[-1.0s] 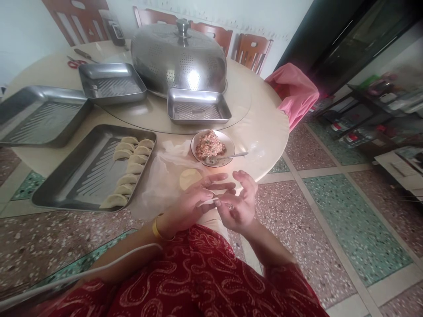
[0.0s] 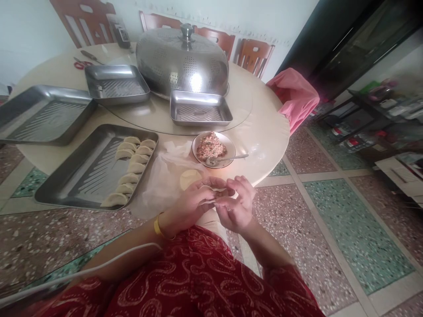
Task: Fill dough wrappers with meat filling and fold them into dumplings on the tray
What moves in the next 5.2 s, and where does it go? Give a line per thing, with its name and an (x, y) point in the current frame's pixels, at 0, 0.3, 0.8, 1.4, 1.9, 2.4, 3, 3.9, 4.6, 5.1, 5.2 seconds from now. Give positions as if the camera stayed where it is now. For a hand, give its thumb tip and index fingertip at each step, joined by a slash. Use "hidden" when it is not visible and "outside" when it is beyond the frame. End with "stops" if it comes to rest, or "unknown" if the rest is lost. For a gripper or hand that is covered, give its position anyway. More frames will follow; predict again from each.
meat-filled dough dumpling: (213, 197) (212, 196) (212, 199) (213, 199) (205, 194) (198, 196) (197, 196) (197, 195) (191, 199) (186, 200) (186, 200)
right hand: (220, 202)/(216, 205) (219, 203)/(215, 204) (221, 195)/(220, 196) (220, 195)/(214, 192) (216, 191)/(211, 188) (206, 195)/(200, 193) (204, 195)/(200, 190) (208, 189)/(203, 185) (196, 196)/(190, 192) (189, 200)/(183, 201) (189, 201)/(183, 202)

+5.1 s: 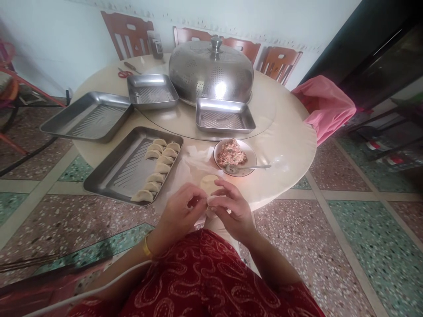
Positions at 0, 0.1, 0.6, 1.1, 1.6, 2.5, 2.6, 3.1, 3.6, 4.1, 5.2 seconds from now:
meat-filled dough dumpling: (210, 205) (209, 205) (210, 206) (209, 207) (207, 205) (206, 199) (206, 198) (207, 196) (212, 198) (210, 199) (212, 191)
left hand: (202, 198)/(204, 203) (203, 198)/(205, 203) (206, 199)/(206, 202) (203, 201)/(207, 198) (204, 202)/(203, 206) (202, 196)/(203, 198) (203, 198)/(203, 195) (204, 197)/(206, 194) (206, 201)/(210, 195) (207, 204)/(210, 195) (209, 186)/(209, 182)
right hand: (213, 206)/(207, 206) (212, 206)/(207, 207) (212, 204)/(207, 198) (212, 202)/(206, 200) (214, 198)/(209, 197) (210, 199)/(206, 191) (211, 198)/(206, 190) (212, 200)/(207, 187) (212, 201)/(206, 187) (211, 202)/(207, 187) (224, 194)/(220, 180)

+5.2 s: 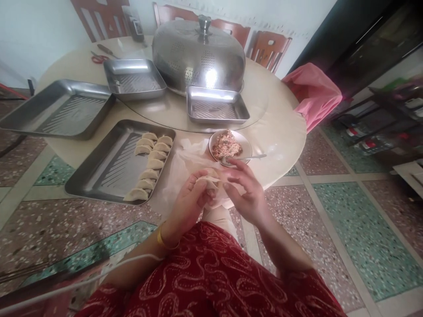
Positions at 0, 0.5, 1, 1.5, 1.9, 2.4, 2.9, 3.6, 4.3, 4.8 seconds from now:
meat-filled dough dumpling: (210, 184) (217, 190) (217, 189) (215, 186) (221, 187) (222, 190) (224, 188) (229, 190) (230, 192) (244, 210)
left hand: (207, 179)/(207, 175) (219, 189)/(215, 186) (221, 187)/(215, 186) (221, 184)/(218, 179) (222, 183)/(220, 183) (226, 187)/(225, 188) (227, 186)/(225, 185) (234, 191)/(234, 187) (233, 190)/(234, 190) (248, 207)/(250, 207)
right hand: (223, 186)/(218, 173) (228, 183)/(224, 182) (225, 184)/(220, 186) (228, 189)/(215, 180) (232, 188)/(231, 182) (233, 184)/(233, 186) (233, 186)/(230, 186) (238, 191)/(232, 189) (260, 190)/(248, 180) (257, 180)/(241, 175)

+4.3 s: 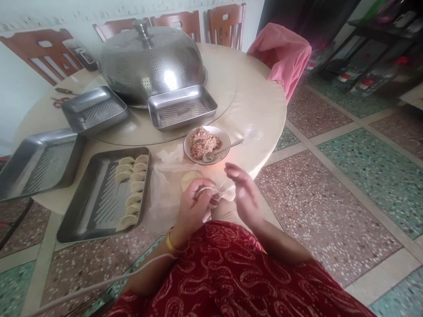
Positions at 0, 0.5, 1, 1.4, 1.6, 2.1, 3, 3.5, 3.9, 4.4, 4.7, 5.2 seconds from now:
meat-filled dough dumpling: (210, 193) (228, 205) (234, 209) (236, 207) (237, 206) (240, 203) (242, 207) (240, 205) (239, 206) (241, 208) (238, 205) (239, 204)
left hand: (211, 190)/(213, 189) (231, 202)/(234, 201) (240, 203)/(240, 203) (244, 207)/(238, 208) (246, 210)/(242, 210) (247, 209)/(251, 197) (241, 207)/(242, 206) (235, 202)/(236, 202) (236, 204)/(235, 205) (239, 205)/(239, 205) (232, 200)/(233, 197) (229, 201)/(230, 199)
right hand: (233, 183)/(221, 176) (236, 170)/(217, 172) (238, 174)/(223, 174) (238, 175)/(222, 177) (238, 174)/(222, 176) (241, 173)/(224, 174) (243, 172)/(221, 174) (242, 177)/(227, 174) (242, 178)/(225, 175) (241, 178)/(223, 175) (245, 176)/(226, 172) (249, 175)/(229, 170)

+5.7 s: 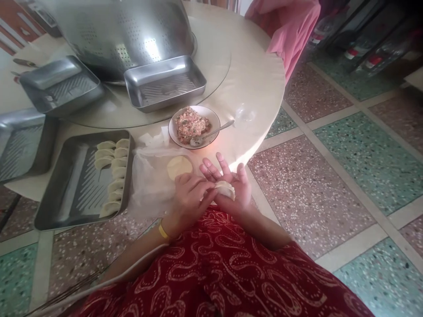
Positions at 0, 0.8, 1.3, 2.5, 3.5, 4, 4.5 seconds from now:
meat-filled dough dumpling: (223, 190) (221, 190) (220, 192) (219, 198) hidden hidden (224, 200)
left hand: (214, 189)/(213, 189) (216, 195)/(209, 192) (213, 192)/(213, 193) (217, 198)/(220, 196) (221, 205)/(220, 205) unknown
right hand: (240, 160)/(218, 155) (238, 160)/(216, 154) (233, 162)/(209, 159) (219, 170)/(197, 170) (214, 175)/(208, 181) unknown

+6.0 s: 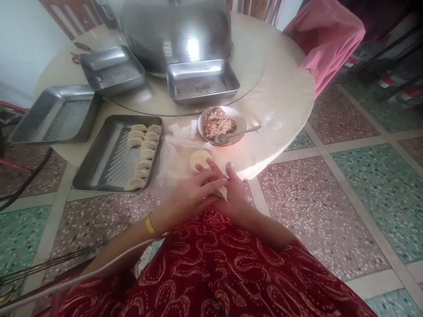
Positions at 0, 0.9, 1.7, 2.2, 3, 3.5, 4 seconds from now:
meat-filled dough dumpling: (221, 192) (118, 147) (135, 151) (134, 151) (135, 151) (128, 149) (128, 149)
left hand: (216, 196)/(226, 182) (122, 150)/(128, 145) (133, 153)/(138, 149) (135, 154)/(140, 153) (130, 155)/(134, 149) (104, 156)/(111, 156) (105, 163)/(115, 161)
right hand: (224, 163)/(204, 160) (212, 156)/(194, 159) (231, 152)/(213, 151) (231, 151)/(212, 151) (248, 153)/(229, 154) unknown

